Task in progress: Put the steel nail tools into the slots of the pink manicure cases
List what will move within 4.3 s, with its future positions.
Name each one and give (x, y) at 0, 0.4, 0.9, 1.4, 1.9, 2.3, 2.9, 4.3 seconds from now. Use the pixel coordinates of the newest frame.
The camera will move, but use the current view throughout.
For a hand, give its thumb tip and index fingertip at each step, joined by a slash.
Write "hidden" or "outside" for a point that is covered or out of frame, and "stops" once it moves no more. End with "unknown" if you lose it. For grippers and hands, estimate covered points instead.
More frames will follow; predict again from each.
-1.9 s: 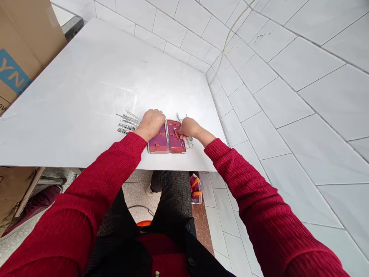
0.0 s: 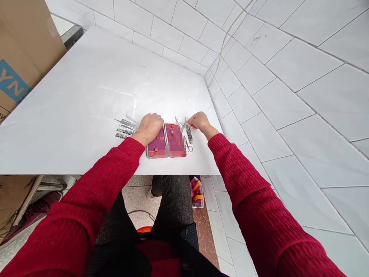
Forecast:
slim flat steel nail tool: (185, 125) (178, 136) (180, 127) (186, 126) (190, 128) (189, 130) stops
left hand: (154, 124)/(158, 127) (156, 123)/(159, 126) (156, 124)/(159, 126) (156, 122)/(159, 128) (164, 129)/(167, 129) (151, 162)/(154, 155) stops
right hand: (188, 124)/(190, 124) (178, 137)/(182, 141) (181, 129)/(182, 131) (185, 124)/(189, 126) (190, 119)/(191, 125) (188, 122)/(190, 126) (156, 135)/(154, 137) (130, 135)/(129, 137)

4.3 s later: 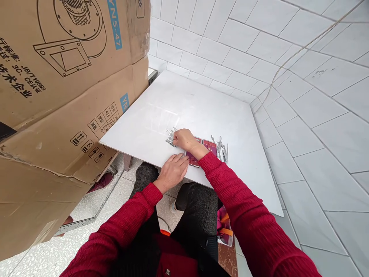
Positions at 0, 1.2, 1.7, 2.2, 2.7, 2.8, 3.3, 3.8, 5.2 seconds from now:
large steel nail clipper: (170, 142) (196, 162) (195, 163) (192, 162) hidden hidden hidden (196, 161) (196, 161)
smaller steel nail clipper: (171, 140) (171, 140) (171, 140) (171, 140) (171, 140) (171, 140) (174, 148) (198, 158) (192, 159)
right hand: (176, 141)/(175, 142) (205, 164)/(202, 162) (202, 163)/(200, 162) (193, 161)/(191, 162) (186, 149)/(186, 151) (179, 146)/(179, 146) (176, 143)/(176, 142) (205, 157)/(203, 156) (195, 158)/(189, 157)

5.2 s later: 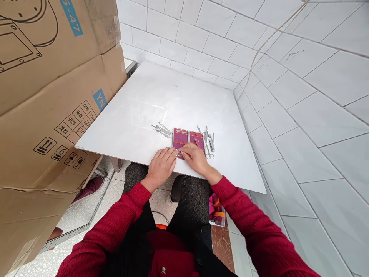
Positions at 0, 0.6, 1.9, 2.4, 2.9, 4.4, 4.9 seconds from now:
thin steel manicure stick: (164, 129) (164, 129) (164, 129) (164, 129) (164, 129) (175, 129) (182, 129)
right hand: (182, 152)/(176, 151) (182, 153)/(177, 149) (179, 142)/(175, 142) (169, 134)/(166, 139) (168, 131)/(166, 134) (172, 133)/(170, 122) (174, 133)/(176, 128)

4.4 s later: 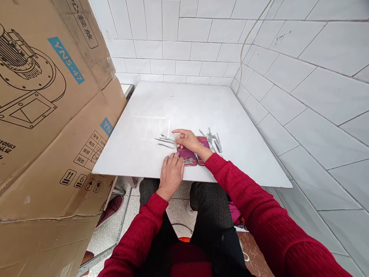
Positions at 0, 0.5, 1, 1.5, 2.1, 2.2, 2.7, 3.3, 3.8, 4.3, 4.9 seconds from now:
thin steel manicure stick: (177, 138) (183, 138) (184, 136) (183, 135) (182, 136) (182, 136) (182, 136) (182, 138) (182, 139) stops
right hand: (175, 143)/(171, 133) (176, 144)/(178, 137) (181, 141)/(181, 136) (178, 136)/(179, 134) (178, 138)/(179, 135) (178, 138)/(178, 135) (178, 138)/(178, 136) (181, 139)/(177, 140) (180, 140)/(178, 142) stops

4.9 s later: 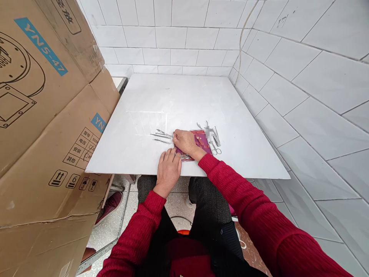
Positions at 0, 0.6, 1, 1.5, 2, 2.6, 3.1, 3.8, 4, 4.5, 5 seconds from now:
right hand: (176, 137)/(174, 138) (168, 138)/(166, 140) (164, 141)/(164, 144) (164, 139)/(164, 142) (162, 142)/(162, 144) (162, 139)/(164, 142) (163, 139)/(164, 139) (166, 140)/(166, 141) (165, 140)/(166, 141) (168, 134)/(167, 136) (166, 137)/(165, 140)

